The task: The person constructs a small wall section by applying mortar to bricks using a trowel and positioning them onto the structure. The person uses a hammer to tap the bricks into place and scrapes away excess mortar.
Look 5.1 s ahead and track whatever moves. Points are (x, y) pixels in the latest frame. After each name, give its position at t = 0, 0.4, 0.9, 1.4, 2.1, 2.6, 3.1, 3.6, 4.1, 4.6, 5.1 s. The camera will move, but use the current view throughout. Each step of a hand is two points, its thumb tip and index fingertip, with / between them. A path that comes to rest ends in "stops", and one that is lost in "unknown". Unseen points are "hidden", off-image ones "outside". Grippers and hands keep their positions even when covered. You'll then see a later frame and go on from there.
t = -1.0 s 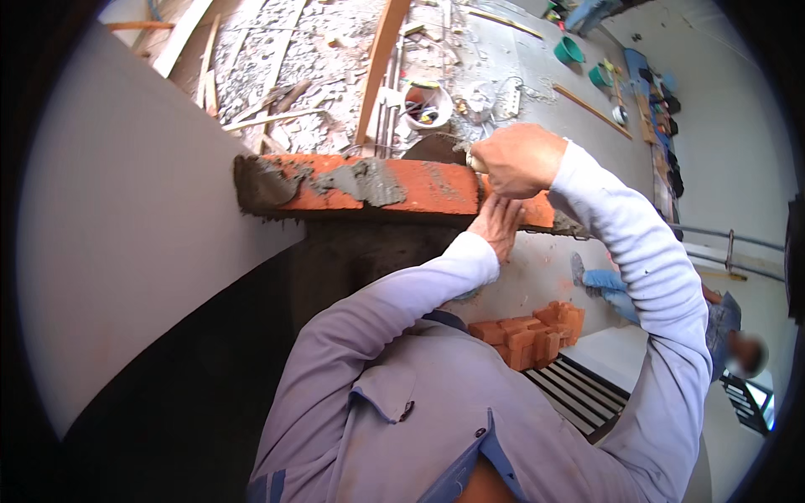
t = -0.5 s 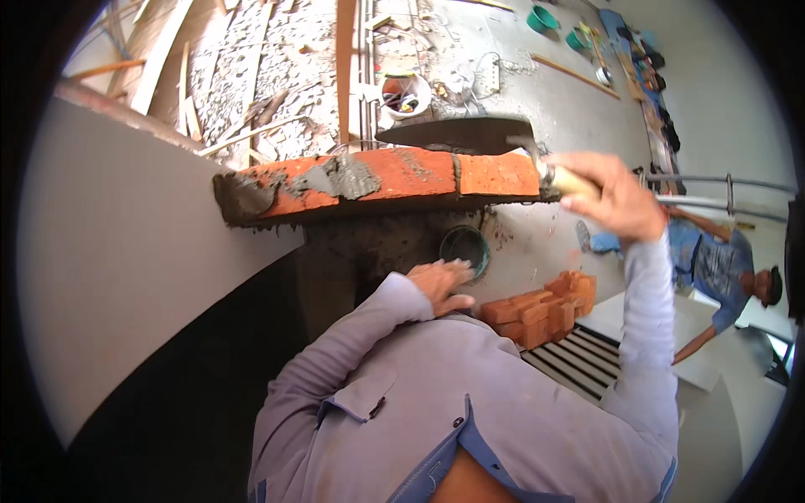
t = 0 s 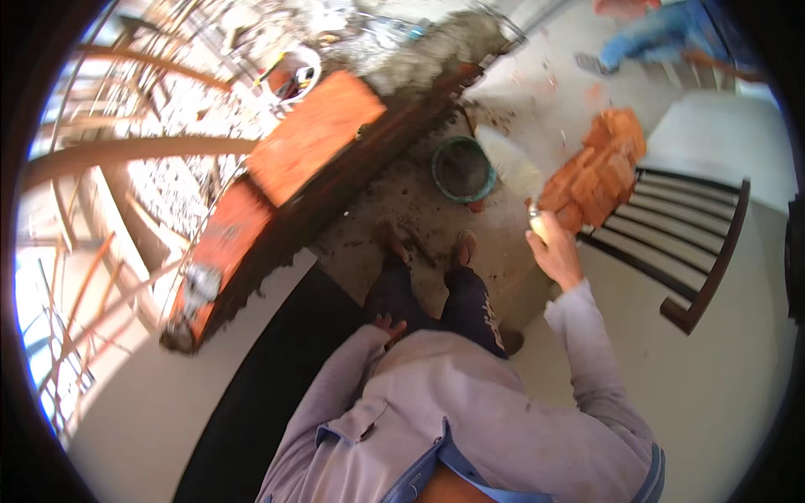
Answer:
metal masonry trowel with pale wooden handle: (517, 174) (484, 172) (470, 183) (459, 181) (497, 201) (346, 121) (302, 216) (212, 128) (180, 154) (319, 211) (364, 168)
left hand: (408, 324)/(388, 312) (424, 335)/(403, 314) (420, 324)/(404, 302) (411, 319)/(397, 296) (405, 300)/(386, 281) (362, 293)/(361, 282) (284, 268)/(244, 238) (262, 243)/(214, 205) (262, 246)/(217, 207) (257, 254)/(213, 212) (260, 252)/(217, 213)
right hand: (530, 232)/(537, 217) (492, 189)/(493, 186) (477, 197)/(476, 201) (463, 195)/(466, 194) (512, 238)/(510, 222) (475, 179)/(455, 141) (363, 273)/(368, 250) (287, 157)/(270, 125) (219, 150)/(221, 128) (374, 291)/(373, 234) (444, 252)/(424, 195)

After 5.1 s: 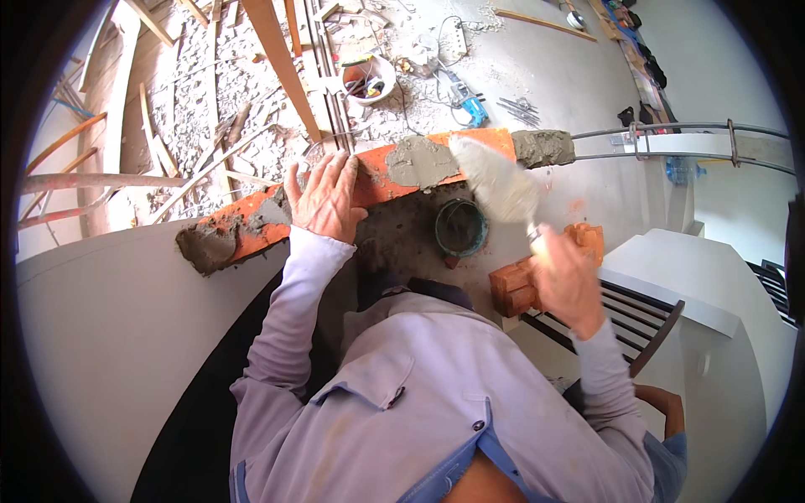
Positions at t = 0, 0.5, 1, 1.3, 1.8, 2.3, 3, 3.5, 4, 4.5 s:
metal masonry trowel with pale wooden handle: (509, 194) (518, 102) (544, 196) (394, 211) (486, 252) (441, 234) (518, 247) (387, 187) (352, 233) (344, 218)
left hand: (356, 212)/(349, 158) (369, 222)/(364, 179) (395, 251)/(376, 209) (402, 293)/(392, 278) (403, 360)/(389, 342) (398, 368)/(376, 347) (323, 313)/(304, 302) (281, 254)/(259, 221) (273, 261)/(267, 226) (271, 265)/(267, 227)
right hand: (538, 254)/(538, 222) (597, 132)/(569, 114) (580, 247)/(568, 222) (460, 264)/(451, 239) (492, 270)/(494, 269) (444, 247)/(445, 246) (537, 290)/(534, 278) (427, 247)/(424, 225) (392, 259)/(405, 265) (396, 253)/(394, 241)

